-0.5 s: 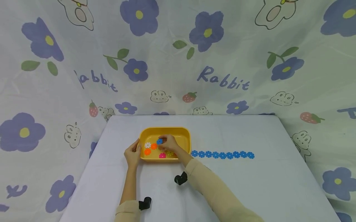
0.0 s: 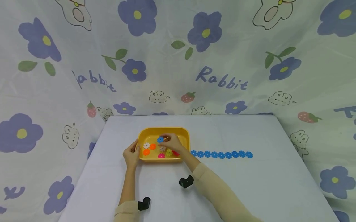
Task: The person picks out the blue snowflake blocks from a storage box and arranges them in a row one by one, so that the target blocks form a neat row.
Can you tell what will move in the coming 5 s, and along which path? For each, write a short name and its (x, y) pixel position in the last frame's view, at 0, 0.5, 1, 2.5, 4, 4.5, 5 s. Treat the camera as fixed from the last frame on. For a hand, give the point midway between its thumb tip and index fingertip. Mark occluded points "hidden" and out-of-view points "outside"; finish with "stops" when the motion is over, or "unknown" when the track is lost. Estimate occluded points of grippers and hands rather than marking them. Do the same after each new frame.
blue snowflake block: (161, 140) (169, 139) (187, 138) (259, 153) (257, 155) stops
right hand: (155, 142) (164, 141) (183, 139) (258, 154) (259, 158) (259, 151) (222, 142)

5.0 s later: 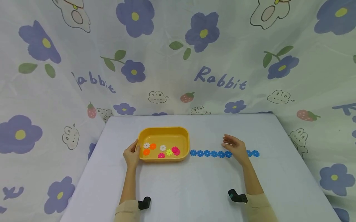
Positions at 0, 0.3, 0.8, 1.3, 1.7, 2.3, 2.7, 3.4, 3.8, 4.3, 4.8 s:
white snowflake block: (163, 148) (163, 148) (163, 148) (163, 148) (158, 144) (160, 138) stops
yellow snowflake block: (169, 152) (169, 152) (169, 152) (165, 153) (158, 151) (163, 146) (167, 143) stops
pink snowflake block: (161, 155) (161, 155) (161, 155) (160, 156) (154, 156) (153, 154) (160, 143) stops
pink snowflake block: (175, 149) (175, 149) (175, 149) (171, 152) (162, 146) (165, 138) stops
pink snowflake block: (177, 152) (177, 152) (177, 152) (175, 154) (173, 153) (173, 153) (173, 153) (173, 153) (172, 152) (163, 144) (163, 144)
right hand: (221, 141) (191, 141) (169, 144) (160, 149) (156, 143) (147, 152) (163, 134) (170, 136) (163, 145) (159, 137) (167, 134)

